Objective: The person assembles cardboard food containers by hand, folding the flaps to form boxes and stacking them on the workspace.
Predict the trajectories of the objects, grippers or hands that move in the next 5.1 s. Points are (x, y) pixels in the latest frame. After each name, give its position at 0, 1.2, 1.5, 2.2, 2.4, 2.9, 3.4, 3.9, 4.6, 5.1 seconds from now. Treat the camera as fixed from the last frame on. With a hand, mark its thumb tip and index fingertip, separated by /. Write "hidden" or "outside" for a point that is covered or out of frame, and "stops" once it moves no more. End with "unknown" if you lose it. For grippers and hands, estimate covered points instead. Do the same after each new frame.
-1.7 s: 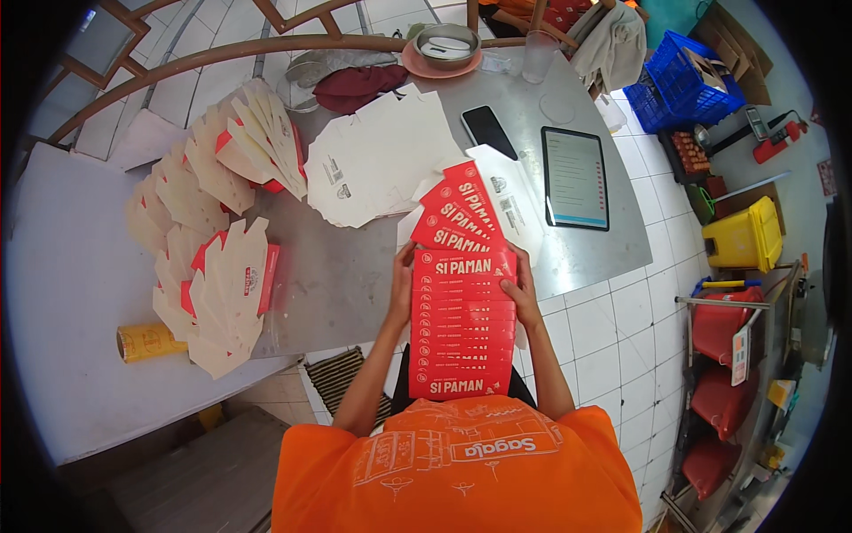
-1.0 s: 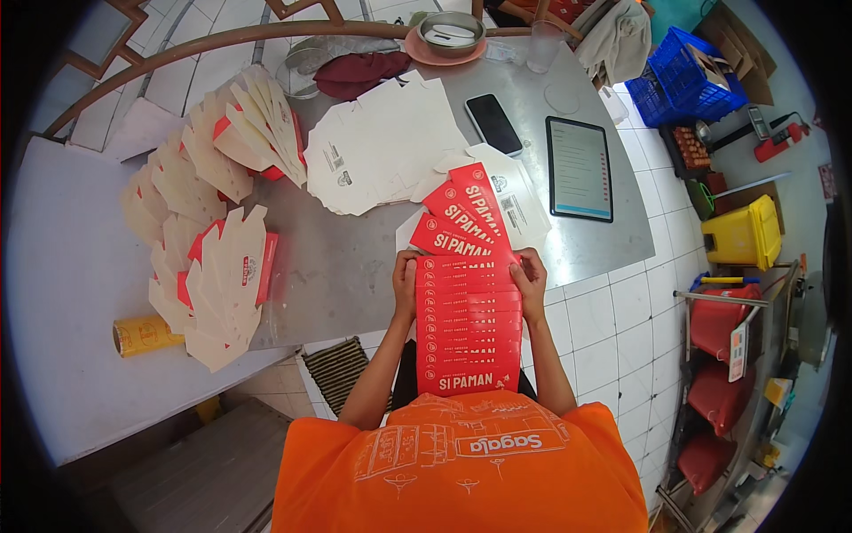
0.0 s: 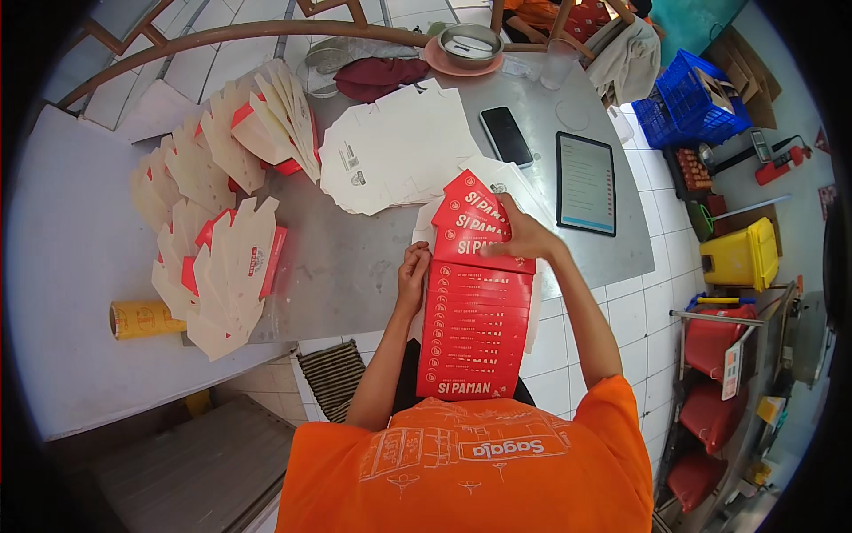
left hand: (424, 254)/(433, 251) (525, 264)/(528, 253) (524, 270)/(525, 260) (413, 248)/(431, 242) (420, 248)/(429, 251) (428, 254)/(433, 254) (407, 244)/(428, 249) (423, 251)/(432, 252) (408, 240)/(425, 231) (416, 244)/(430, 249)
right hand: (487, 251)/(494, 203) (505, 289)/(529, 249) (525, 273)/(537, 255) (509, 271)/(517, 266) (512, 269)/(517, 273) (492, 254)/(497, 239) (493, 240)/(487, 224) (467, 251)/(478, 215) (507, 270)/(522, 234) (514, 259)/(519, 244)

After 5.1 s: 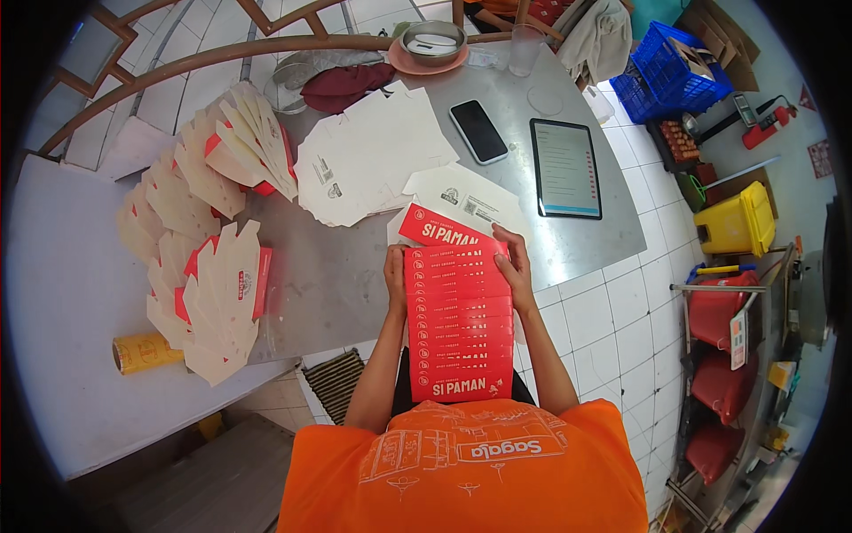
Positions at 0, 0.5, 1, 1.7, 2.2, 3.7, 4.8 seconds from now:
left hand: (397, 250)/(412, 254) (402, 246)/(416, 254) (408, 245)/(418, 249) (408, 247)/(420, 239) (401, 249)/(418, 235) (513, 249)/(489, 230) (406, 237)/(422, 252)
right hand: (496, 254)/(499, 238) (490, 249)/(491, 239) (469, 225)/(459, 214) (404, 227)/(419, 224) (402, 229)/(415, 227) (493, 260)/(514, 239) (499, 249)/(499, 248)

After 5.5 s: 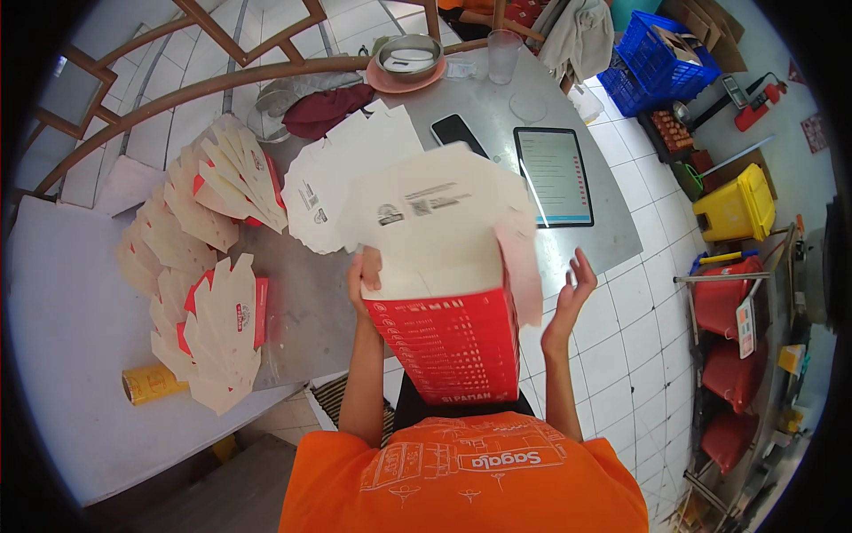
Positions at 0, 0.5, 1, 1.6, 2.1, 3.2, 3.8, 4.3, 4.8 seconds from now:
long stack of nested red boxes: (446, 320) (448, 320) (421, 320) (430, 318) (440, 321) (403, 311) stops
stack of flat white box blanks: (346, 173) (346, 173) (346, 173) (346, 173) (346, 173) (358, 181) (422, 110) (187, 152) (118, 188)
left hand: (353, 259)/(364, 286) (351, 346)/(371, 343) (368, 313)/(361, 319) (378, 306)/(371, 304) (383, 297)/(371, 293) (334, 238)/(313, 243) (338, 171)/(342, 167) (116, 218)/(131, 193) (76, 237)/(85, 223)
right hand: (563, 286)/(574, 254) (513, 298)/(526, 272) (491, 277)/(506, 254) (528, 273)/(539, 260) (479, 179)/(498, 154) (407, 165)/(410, 173) (469, 119)/(490, 79) (219, 126)/(241, 110) (113, 200)/(121, 186)

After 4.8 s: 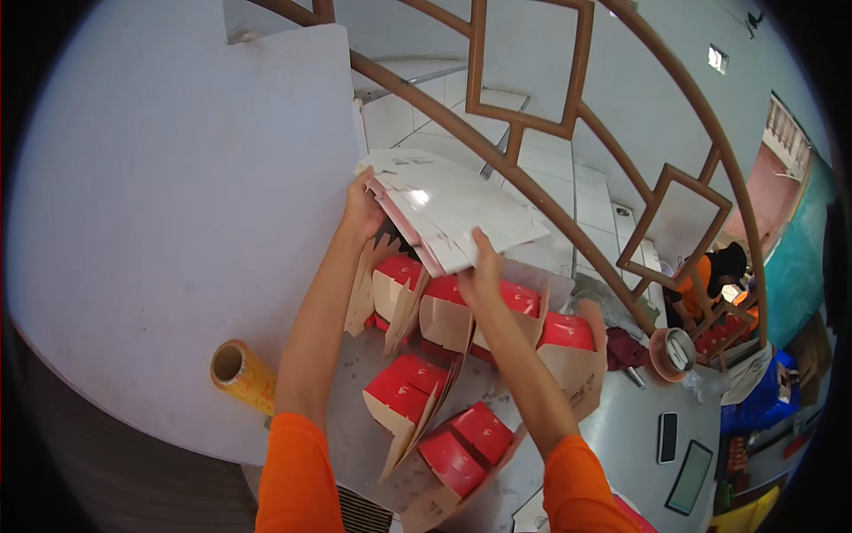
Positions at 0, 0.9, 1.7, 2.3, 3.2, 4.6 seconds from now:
long stack of nested red boxes: (626, 516) (626, 516) (626, 516) outside outside outside
stack of flat white box blanks: (446, 207) (432, 183) (426, 199) stops
fanned bunch of red and white boxes: (469, 453) (469, 453) (469, 453) (469, 453) (461, 443) (670, 456)
left hand: (375, 176)/(386, 178) (339, 189)/(349, 192) (318, 486)/(322, 483) (437, 452)/(427, 437) (427, 448)/(422, 447) (626, 470)/(620, 446)
right hand: (473, 232)/(478, 226) (389, 173)/(397, 184) (682, 423)/(673, 409) outside outside (687, 454)/(690, 444)

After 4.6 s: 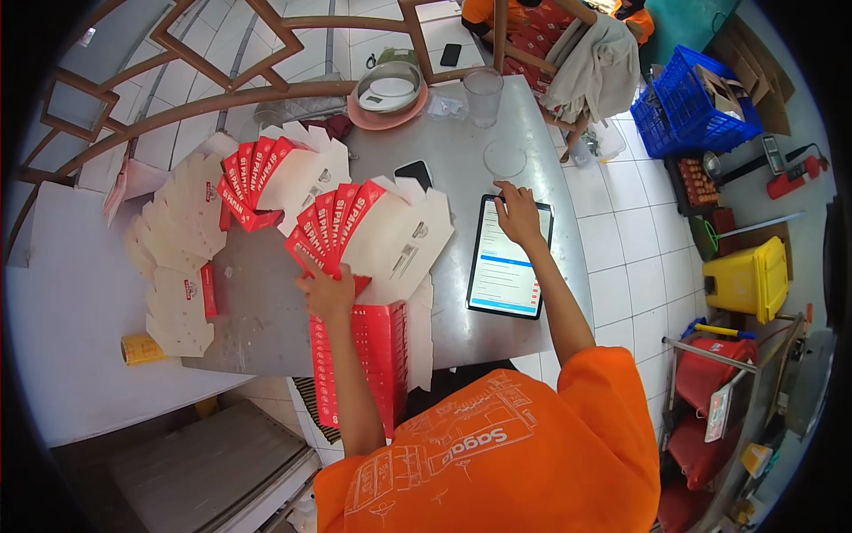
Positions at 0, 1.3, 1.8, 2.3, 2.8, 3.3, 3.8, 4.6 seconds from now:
black tablet: (510, 257) (509, 310) stops
left hand: (345, 265)/(297, 249) (337, 323)/(320, 301) (338, 323)/(321, 301) (338, 322)/(321, 301) (338, 324)/(320, 303) (332, 307)/(319, 286) (312, 302)/(325, 294) (298, 298)/(309, 298)
right hand: (499, 203)/(499, 187) (535, 327)/(538, 306) (507, 341)/(501, 320) (511, 356)/(506, 338) (523, 325)/(519, 314) (332, 248)/(351, 228) (361, 254)/(358, 228) (514, 351)/(527, 338)

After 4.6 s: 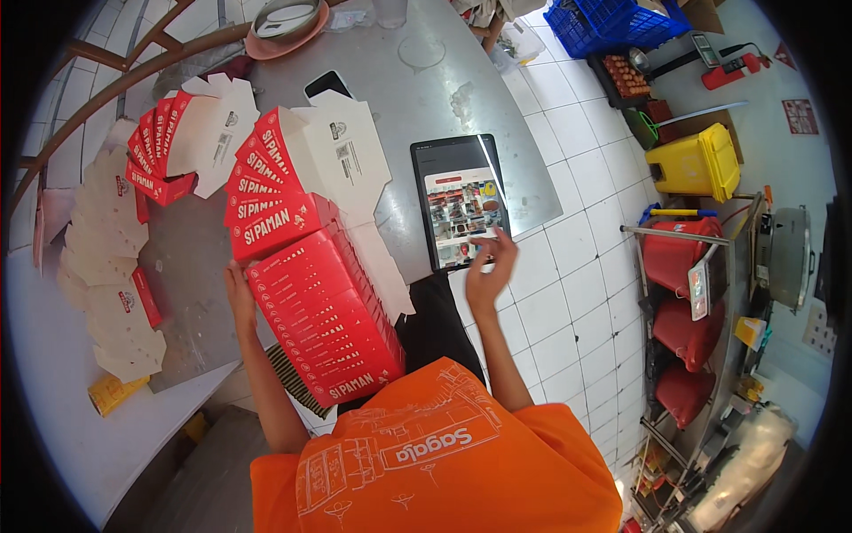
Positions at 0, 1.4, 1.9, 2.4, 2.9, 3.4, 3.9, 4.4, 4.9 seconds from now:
left hand: (229, 263)/(242, 261) (243, 249)/(245, 262) stops
right hand: (479, 245)/(490, 227) (510, 250)/(522, 239) (527, 246)/(535, 239) (504, 247)/(508, 233) (497, 246)/(500, 231) (495, 202)/(496, 186) (480, 220)/(478, 203) (465, 241)/(461, 222) (467, 255)/(465, 237)

